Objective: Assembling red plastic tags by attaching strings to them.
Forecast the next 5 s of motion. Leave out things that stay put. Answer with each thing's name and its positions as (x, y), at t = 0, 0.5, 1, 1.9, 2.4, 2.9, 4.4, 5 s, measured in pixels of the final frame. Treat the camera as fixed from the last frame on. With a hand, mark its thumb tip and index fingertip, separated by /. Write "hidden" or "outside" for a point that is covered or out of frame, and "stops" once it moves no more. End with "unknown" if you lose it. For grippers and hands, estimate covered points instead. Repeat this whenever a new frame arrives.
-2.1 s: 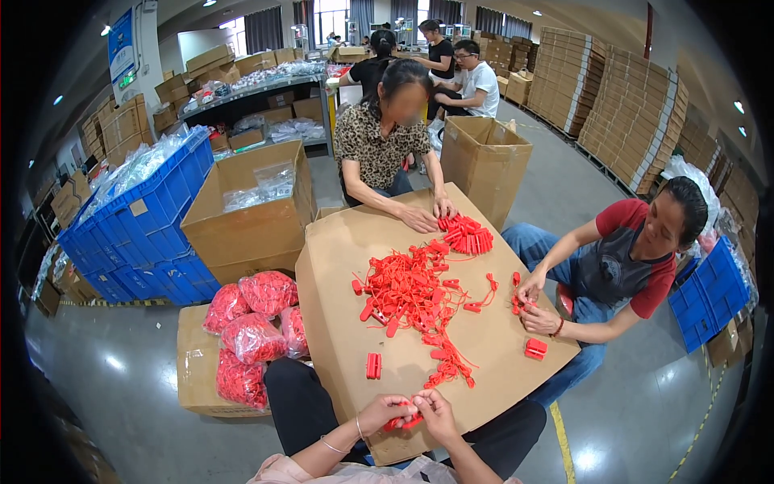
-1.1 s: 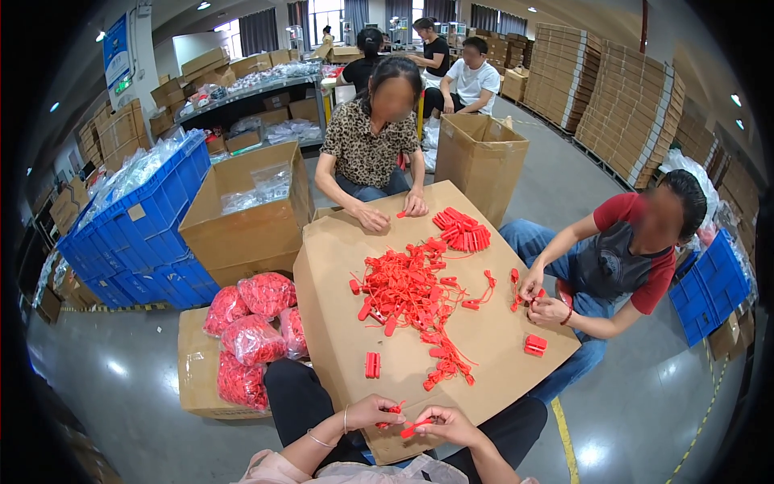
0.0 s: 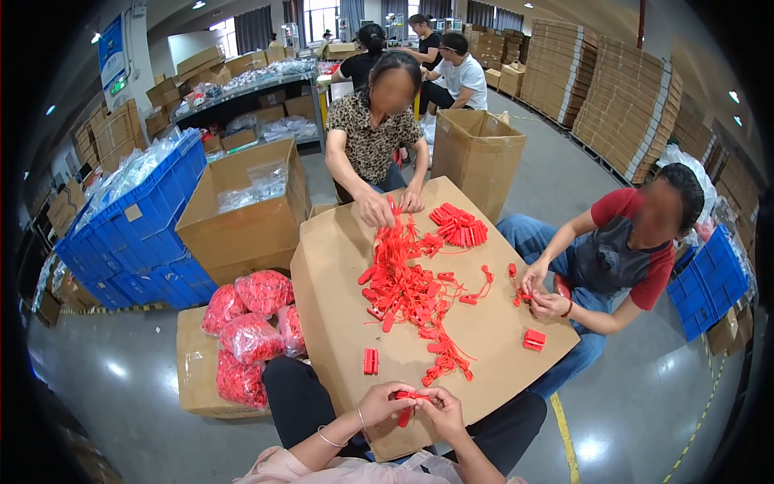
bundle of red plastic tags: (406, 403) (409, 394) (405, 406) (395, 410) (415, 417) (491, 113) hidden hidden
red plastic tag: hidden hidden hidden hidden hidden (375, 360) (366, 368) (402, 358)
tangled red tags with strings: (446, 363) (446, 363) (446, 363) (446, 363) (446, 363) (446, 363) (437, 364) (428, 369)
left hand: (411, 399)/(414, 391) (403, 392)/(406, 388) (390, 397)/(395, 394) (394, 411)/(394, 409) (388, 396)/(391, 389) (383, 368)/(370, 357) (374, 373)/(368, 370) (415, 361)/(417, 355)
right hand: (419, 402)/(418, 390) (402, 421)/(398, 409) (412, 416)/(409, 409) (404, 402)/(404, 400) (425, 411)/(416, 411) (506, 152)/(501, 154) (447, 345)/(453, 339) (427, 358)/(424, 354)

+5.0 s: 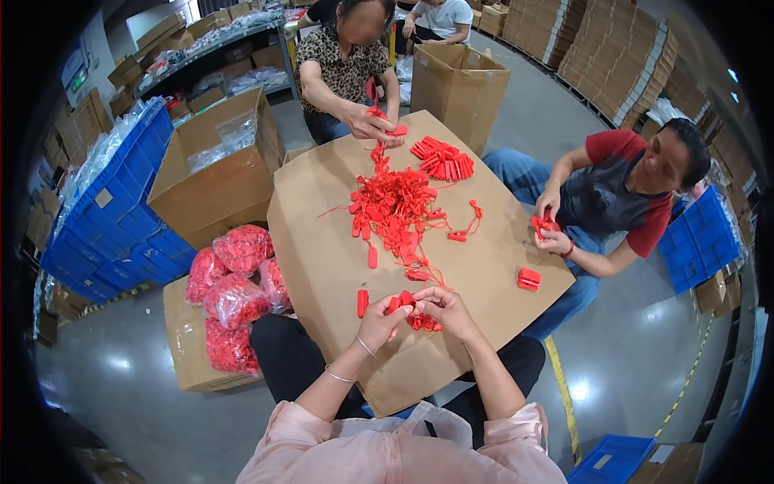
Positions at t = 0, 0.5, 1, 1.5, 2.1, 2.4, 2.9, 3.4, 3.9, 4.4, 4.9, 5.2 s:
red plastic tag: (393, 305) (360, 298) (386, 341) (396, 323) (349, 303) (343, 300) (408, 316) (421, 338) (399, 318) (346, 306) (366, 320) (362, 320)
tangled red tags with strings: (421, 316) (437, 302) (420, 323) (415, 329) (444, 337) (442, 335) (434, 336) (433, 344) (414, 329) (372, 323) (385, 337) (382, 338)
left hand: (407, 308)/(409, 301) (367, 304)/(372, 302) (390, 347)/(387, 343) (409, 327)/(408, 320) (363, 299)/(366, 300) (358, 297)/(361, 297) (421, 316)/(421, 307) (433, 342)/(436, 333) (409, 321)/(406, 317) (357, 305)/(359, 308) (381, 320)/(384, 321) (375, 322)/(378, 323)
right hand: (419, 304)/(416, 299) (483, 284)/(480, 276) (463, 293)/(454, 275) (439, 308)/(433, 288) (472, 313)/(473, 297) (473, 317)/(474, 297) (473, 318)/(468, 297) (463, 319)/(459, 300) (447, 316)/(446, 299) (465, 318)/(462, 306) (401, 336)/(399, 327) (438, 348)/(430, 341)

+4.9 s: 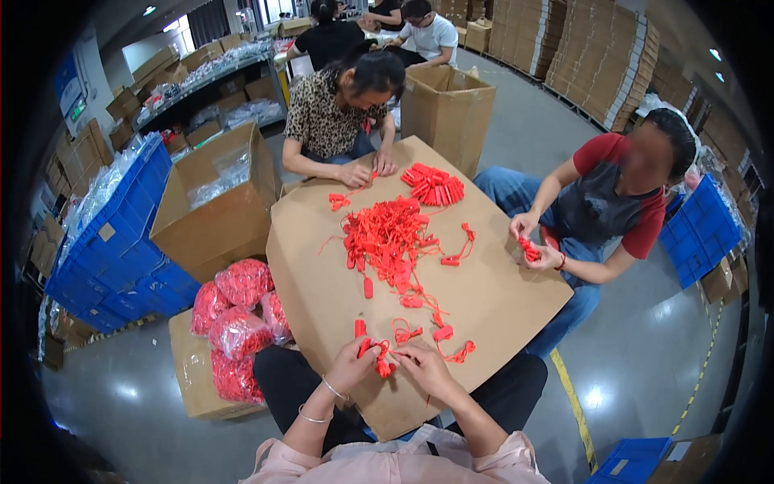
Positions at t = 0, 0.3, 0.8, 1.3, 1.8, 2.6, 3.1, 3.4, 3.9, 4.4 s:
red plastic tag: (364, 347) (361, 347) (385, 356) (364, 353) (387, 372) (378, 369) (377, 373) (377, 362) stops
tangled red tags with strings: (385, 363) (381, 364) (397, 368) (403, 377) (404, 371) (407, 375) (398, 372) (396, 377) stops
left hand: (379, 347)/(382, 348) (374, 348)/(377, 349) (395, 359)/(393, 363) (378, 350)/(380, 347) (404, 376)/(403, 372) (392, 367)/(394, 371) (393, 376)/(394, 365) (395, 386)/(400, 372) (398, 390)/(403, 374) (400, 391)/(406, 375)
right hand: (400, 361)/(397, 353) (437, 371)/(429, 365) (440, 380)/(428, 372) (422, 372)/(420, 370) (412, 380)/(411, 378) (416, 376)/(419, 374) (419, 374)/(419, 370) (414, 382)/(413, 377) (409, 384)/(411, 380) (407, 386)/(410, 383)

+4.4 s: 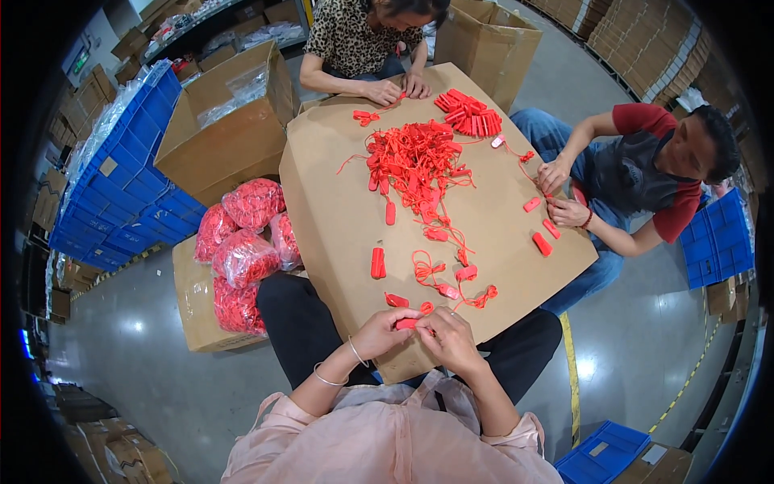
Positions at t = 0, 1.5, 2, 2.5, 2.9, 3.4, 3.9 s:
tangled red tags with strings: (411, 321) (427, 325) (433, 314) (401, 333) (422, 340) (408, 329) (411, 329)
left hand: (413, 333)/(421, 316) (422, 321)/(431, 310) (414, 320)/(418, 318) (412, 316)/(417, 321) (418, 341)/(423, 340) (410, 305)/(417, 312) (414, 309)/(416, 311)
right hand: (423, 329)/(426, 326) (437, 314)/(437, 312) (462, 298)/(459, 291) (423, 333)/(421, 330) (435, 320)/(430, 318) (424, 320)/(418, 318) (426, 322)/(426, 315)

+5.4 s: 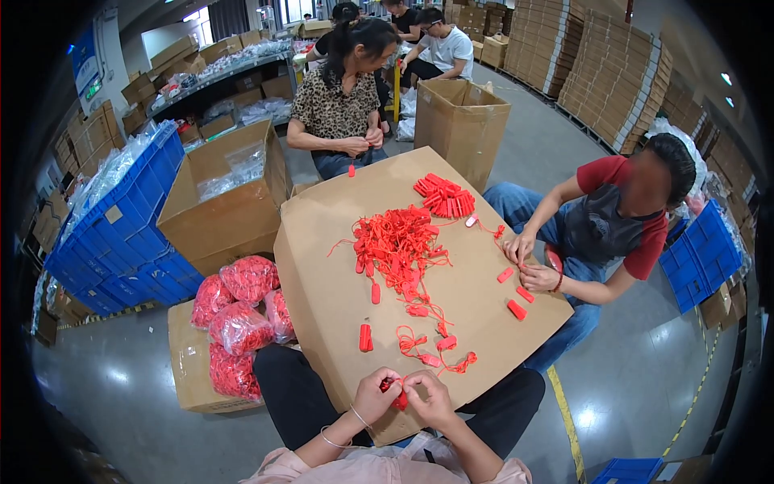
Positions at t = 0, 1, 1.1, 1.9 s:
right hand: (408, 388)/(408, 385) (408, 394)/(407, 387) (407, 397)/(406, 389) (412, 404)/(411, 400)

